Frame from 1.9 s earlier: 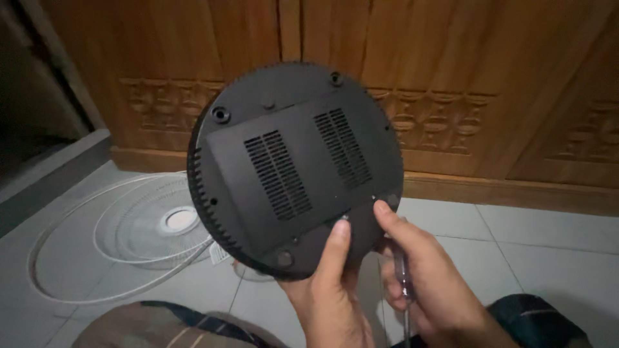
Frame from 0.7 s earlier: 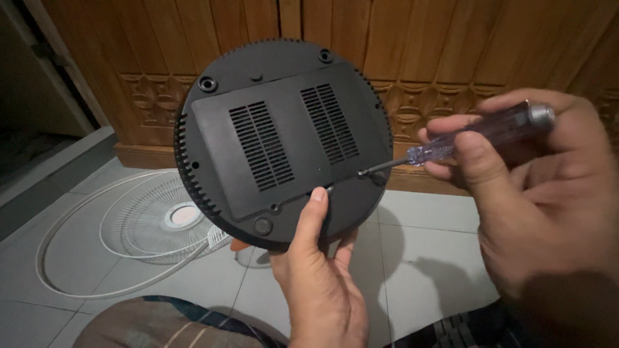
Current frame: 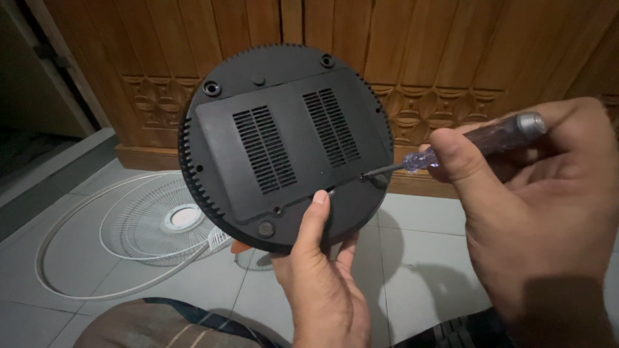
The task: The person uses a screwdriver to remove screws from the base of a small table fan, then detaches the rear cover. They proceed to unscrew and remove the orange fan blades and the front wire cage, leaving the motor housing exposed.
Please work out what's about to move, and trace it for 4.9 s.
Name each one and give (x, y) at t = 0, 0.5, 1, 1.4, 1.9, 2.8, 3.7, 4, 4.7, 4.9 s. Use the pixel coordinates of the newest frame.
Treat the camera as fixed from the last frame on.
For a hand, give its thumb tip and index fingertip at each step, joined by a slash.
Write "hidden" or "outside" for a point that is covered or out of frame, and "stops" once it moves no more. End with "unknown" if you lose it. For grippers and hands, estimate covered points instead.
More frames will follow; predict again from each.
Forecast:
clear-handled screwdriver: (450, 150) (412, 136) (425, 139) (413, 140) (415, 145) (427, 127) (426, 119) (424, 120) (437, 135) (418, 138)
black vented battery cover: (289, 146) (294, 148) (285, 142) (285, 144) (291, 137) (292, 137) (297, 135) (298, 136) (295, 135) (293, 140)
left hand: (319, 200)/(293, 190) (323, 202)/(294, 192) (314, 196)/(291, 183) (312, 195)/(290, 187) (308, 185)/(292, 182) (312, 186)/(291, 189) (320, 188)/(290, 186) stops
right hand: (449, 130)/(501, 126) (407, 137)/(421, 116) (425, 144)/(432, 102) (419, 121)/(427, 89) (433, 122)/(430, 90) (457, 94)/(483, 59) (434, 81)/(439, 51) (446, 92)/(452, 46) (447, 98)/(509, 64) (428, 102)/(468, 69)

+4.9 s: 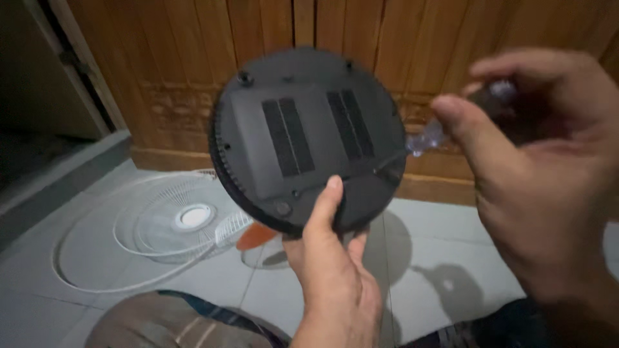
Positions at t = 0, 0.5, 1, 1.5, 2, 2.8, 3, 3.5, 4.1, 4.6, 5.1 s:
small table fan with round base: (308, 142) (313, 140) (308, 143) (307, 146) (310, 149) (312, 145) (310, 147) (313, 144) (312, 146) (318, 141) (315, 131)
clear-handled screwdriver: (435, 132) (442, 145) (445, 141) (451, 166) (451, 150) (443, 138) (448, 129) (440, 133) (435, 123) (438, 124) (436, 107)
black vented battery cover: (312, 137) (321, 136) (315, 139) (313, 143) (316, 145) (317, 141) (315, 142) (319, 140) (318, 138) (325, 131) (323, 120)
small silver screw: (374, 171) (380, 182) (375, 180) (378, 182) (383, 183) (380, 176) (378, 176) (377, 175) (376, 168) (381, 167) (376, 150)
left hand: (333, 183)/(305, 179) (343, 189)/(309, 191) (336, 189)/(310, 188) (335, 193)/(311, 187) (339, 199)/(309, 190) (336, 193)/(310, 187) (335, 194)/(306, 191) (338, 190)/(310, 185) (332, 184)/(305, 183) (335, 177)/(304, 178) (336, 162)/(309, 175)
right hand: (445, 99)/(483, 68) (453, 134)/(453, 125) (469, 133)/(464, 118) (484, 157)/(503, 105) (485, 127)/(486, 85) (473, 109)/(491, 72) (487, 94)/(504, 53) (496, 86)/(497, 56) (483, 82)/(482, 55) (488, 69)/(494, 41) (472, 86)/(481, 45)

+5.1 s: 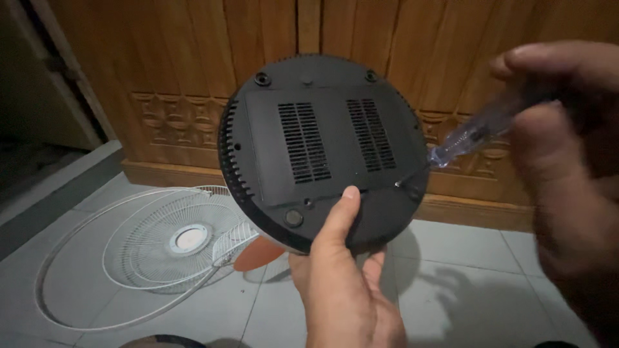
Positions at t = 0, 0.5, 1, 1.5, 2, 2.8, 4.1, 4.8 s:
small table fan with round base: (324, 155) (317, 156) (313, 156) (312, 155) (311, 156) (314, 155) (306, 153) (307, 151)
clear-handled screwdriver: (469, 136) (466, 127) (465, 132) (468, 125) (469, 116) (469, 117) (461, 119) (556, 169)
black vented battery cover: (333, 143) (325, 144) (319, 144) (317, 144) (315, 144) (319, 143) (310, 140) (312, 139)
small silver screw: (398, 184) (395, 187) (391, 186) (392, 184) (391, 184) (394, 183) (391, 181) (383, 174)
left hand: (348, 191)/(317, 201) (345, 196)/(315, 200) (344, 195)/(310, 194) (342, 196)/(315, 190) (340, 197)/(314, 197) (344, 196)/(315, 196) (331, 187)/(317, 193) (336, 190)/(315, 186)
right hand: (517, 116)/(524, 67) (514, 90)/(523, 42) (517, 87)/(519, 45) (549, 68)/(537, 34) (539, 69)/(554, 24) (519, 80)/(550, 24) (484, 107)/(484, 54) (539, 82)/(520, 58)

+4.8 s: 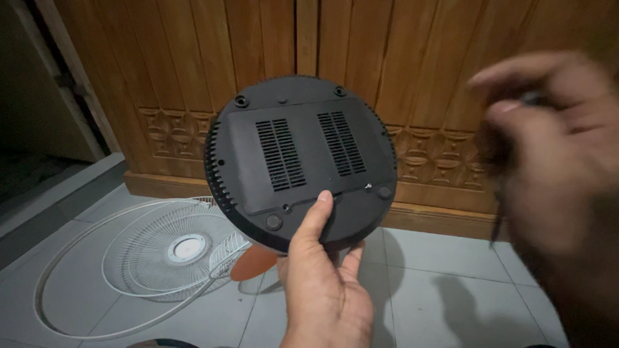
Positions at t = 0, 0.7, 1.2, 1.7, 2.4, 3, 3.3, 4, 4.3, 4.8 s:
small table fan with round base: (301, 164) (307, 167) (305, 167) (306, 168) (311, 171) (308, 171) (309, 171) (309, 172) (301, 171) (301, 170)
clear-handled screwdriver: (507, 179) hidden hidden hidden hidden (406, 192) (401, 191) (456, 270) (470, 291) hidden
black vented battery cover: (306, 154) (313, 157) (311, 156) (312, 158) (318, 161) (315, 162) (316, 163) (315, 162) (306, 162) (303, 161)
small silver screw: (368, 186) (372, 189) (372, 189) (371, 190) (376, 197) (373, 195) hidden hidden hidden hidden
left hand: (326, 199)/(308, 196) (332, 202)/(308, 205) (329, 202)/(309, 208) (330, 204)/(303, 208) (334, 207)/(305, 215) (334, 208)/(305, 211) (332, 207)/(303, 214) (332, 209)/(304, 218) (323, 207)/(302, 208) (316, 208)/(308, 206)
right hand: (489, 108)/(475, 88) (375, 188)/(381, 182) (373, 191)/(385, 182) (379, 192)/(377, 186) (376, 195)/(384, 192) (369, 198)/(382, 195) (372, 206)/(381, 195) (380, 198)/(381, 191) (438, 242)/(438, 250) (435, 311)/(437, 320)

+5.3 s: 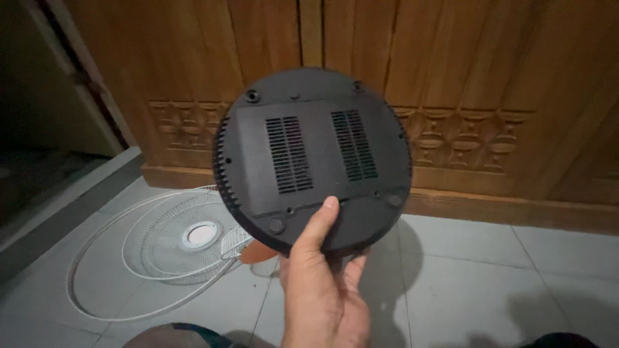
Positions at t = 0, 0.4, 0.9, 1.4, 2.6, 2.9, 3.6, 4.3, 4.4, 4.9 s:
small table fan with round base: (312, 162) (306, 164) (294, 161) (313, 165) (312, 166) (313, 168) (306, 163) (308, 166) (309, 170) (307, 164)
clear-handled screwdriver: hidden hidden hidden (518, 52) (407, 258) (402, 275) (380, 270) (394, 258) (391, 239) (522, 246)
black vented battery cover: (316, 155) (310, 155) (297, 152) (319, 157) (316, 160) (319, 162) (313, 157) (318, 155) (320, 160) (444, 151)
left hand: (331, 206)/(313, 199) (324, 203)/(310, 195) (312, 198)/(300, 192) (329, 204)/(312, 202) (297, 202)/(319, 196) (301, 202)/(322, 202) (301, 197)/(335, 201) (312, 213)/(312, 202) (316, 213)/(312, 201) (325, 211)/(315, 203)
right hand: (489, 184)/(483, 197) (441, 152)/(442, 162) (405, 161)/(408, 161) (394, 165)/(394, 153) (433, 277)/(428, 279) (427, 262)/(380, 280) (401, 267)/(375, 282) (416, 233)/(374, 239) (403, 196)/(367, 224) (518, 182)/(488, 216)

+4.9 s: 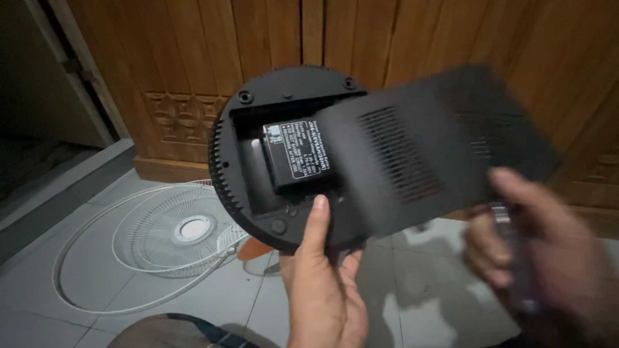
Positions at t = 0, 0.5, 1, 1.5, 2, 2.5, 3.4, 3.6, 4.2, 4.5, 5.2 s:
small table fan with round base: (303, 160) (300, 162) (305, 162) (306, 162) (320, 182) (320, 194) (348, 246) (352, 254) (331, 227) (320, 206) (309, 201)
clear-handled screwdriver: (509, 242) (481, 284) (403, 296) (413, 289) (421, 237) (413, 245) (451, 285) (455, 290) (490, 290) (495, 267) (425, 183)
black vented battery cover: (435, 150) (470, 234) (378, 252) (387, 237) stops
left hand: (320, 207)/(310, 199) (312, 205)/(304, 202) (307, 206)/(308, 201) (309, 206)/(310, 199) (320, 222)/(301, 213) (215, 227)/(301, 212) (313, 207)/(334, 211) (299, 180)/(326, 189) (347, 216)/(343, 218) (365, 238)/(343, 224) (370, 281)/(330, 251)
right hand: (505, 180)/(477, 212) (474, 250)/(468, 271) (396, 269)/(392, 283) (407, 270)/(408, 282) (409, 179)/(395, 210) (400, 185)/(381, 222) (442, 244)/(421, 268) (446, 254)/(415, 269) (461, 278)/(457, 278) (454, 235)/(445, 240) (375, 201)/(388, 162)

